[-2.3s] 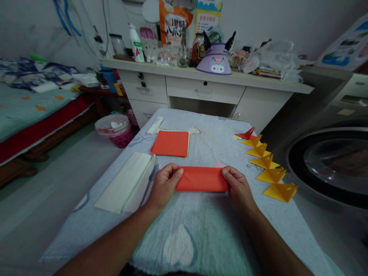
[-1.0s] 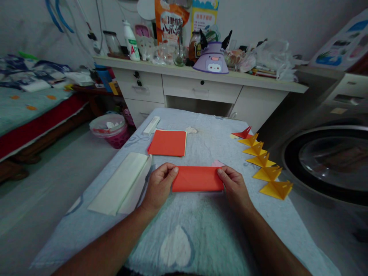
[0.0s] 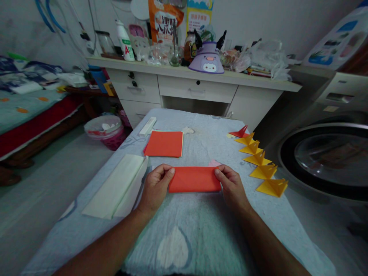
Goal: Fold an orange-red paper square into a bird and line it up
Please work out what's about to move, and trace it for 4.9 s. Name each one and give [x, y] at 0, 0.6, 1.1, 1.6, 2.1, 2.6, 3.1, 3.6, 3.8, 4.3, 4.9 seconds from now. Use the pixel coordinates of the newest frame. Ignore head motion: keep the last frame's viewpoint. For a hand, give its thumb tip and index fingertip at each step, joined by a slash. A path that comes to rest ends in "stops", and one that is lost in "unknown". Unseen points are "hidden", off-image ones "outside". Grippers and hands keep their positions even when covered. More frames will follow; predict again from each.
left hand: [174, 170]/[174, 176] [176, 171]/[175, 177] [177, 170]/[177, 176] [176, 170]/[176, 177] [179, 169]/[179, 174] [179, 171]/[179, 169] [185, 176]/[187, 176] [189, 185]/[187, 176] [183, 185]/[187, 175] [173, 188]/[186, 176] [181, 185]/[181, 164]
right hand: [216, 170]/[217, 177] [213, 170]/[215, 177] [214, 170]/[214, 176] [213, 170]/[213, 176] [214, 171]/[215, 176] [213, 173]/[215, 174] [212, 174]/[207, 175] [194, 181]/[206, 173] [187, 183]/[204, 174] [210, 184]/[219, 165] [218, 179]/[223, 162]

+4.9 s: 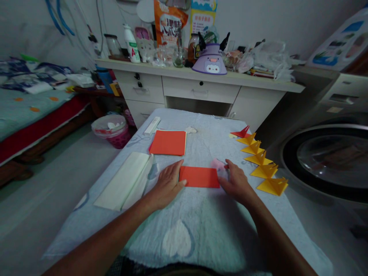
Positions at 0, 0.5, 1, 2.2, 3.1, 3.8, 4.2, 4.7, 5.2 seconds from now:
orange-red paper square: [199, 177] [200, 179] [201, 169] [199, 175] [197, 175] [195, 172] [199, 167] [200, 171] [197, 172]
left hand: [184, 182]/[185, 162] [195, 193]/[192, 161] [174, 160]/[182, 157] [188, 168]/[191, 166] [187, 168]/[191, 168] [185, 172]/[190, 167] [177, 175]/[186, 167] [183, 175]/[189, 167] [180, 181]/[183, 181]
right hand: [220, 177]/[225, 161] [207, 177]/[205, 170] [216, 169]/[212, 171] [211, 171]/[206, 168] [206, 174]/[199, 169] [205, 178]/[200, 179] [215, 174]/[215, 173] [213, 175]/[214, 171] [211, 182]/[207, 178]

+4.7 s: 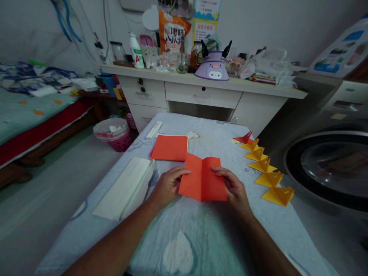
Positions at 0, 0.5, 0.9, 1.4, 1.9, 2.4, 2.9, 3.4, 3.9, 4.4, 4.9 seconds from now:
left hand: [185, 182]/[191, 174] [182, 189]/[185, 189] [189, 179]/[187, 177] [189, 183]/[188, 161] [190, 188]/[191, 184] [185, 181]/[187, 172] [185, 180]/[187, 173] [189, 180]/[190, 175] [190, 178]/[188, 181] stops
right hand: [216, 183]/[217, 179] [213, 190]/[209, 186] [210, 181]/[210, 180] [210, 182]/[212, 168] [213, 187]/[211, 190] [213, 182]/[215, 178] [214, 182]/[214, 173] [214, 177]/[219, 164] [216, 176]/[213, 177] [219, 173]/[217, 177] [220, 173]/[222, 176]

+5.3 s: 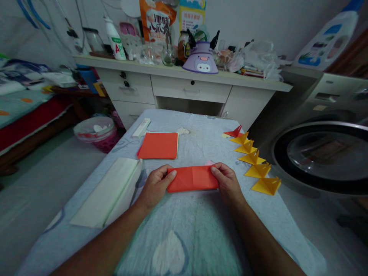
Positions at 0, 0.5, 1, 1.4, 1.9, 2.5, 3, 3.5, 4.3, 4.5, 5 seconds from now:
left hand: [177, 172]/[175, 179] [177, 172]/[175, 179] [177, 172]/[175, 176] [174, 171]/[173, 174] [174, 171]/[173, 175] [174, 171]/[173, 176] [174, 172]/[174, 177] [174, 174]/[174, 177] [176, 177]/[181, 180] [179, 178]/[181, 180] [184, 186]/[180, 179]
right hand: [211, 168]/[213, 172] [212, 168]/[213, 173] [211, 167]/[213, 173] [212, 167]/[213, 172] [212, 167]/[213, 172] [211, 167]/[212, 172] [208, 169]/[208, 172] [207, 171]/[207, 173] [207, 172]/[202, 174] [206, 175]/[201, 175] [188, 183]/[201, 175]

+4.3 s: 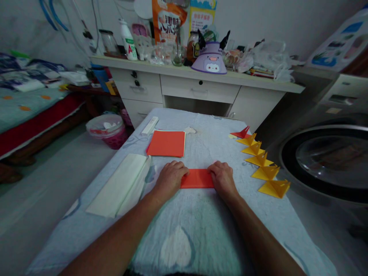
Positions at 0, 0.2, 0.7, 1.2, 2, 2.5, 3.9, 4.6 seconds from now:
orange-red paper square: [197, 179] [198, 178] [196, 177] [194, 178] [196, 179] [196, 179] [208, 160] [200, 162]
left hand: [183, 175]/[187, 178] [185, 175]/[188, 178] [190, 184]/[186, 177] [180, 187]/[181, 178] [173, 189]/[179, 176] [185, 194]/[184, 168] [183, 174]/[187, 162] [186, 182]/[195, 181]
right hand: [213, 172]/[207, 173] [212, 174]/[207, 175] [194, 181]/[207, 174] [194, 183]/[208, 168] [220, 184]/[225, 162] [212, 179]/[213, 171] [217, 177]/[217, 177] [211, 181]/[204, 170]

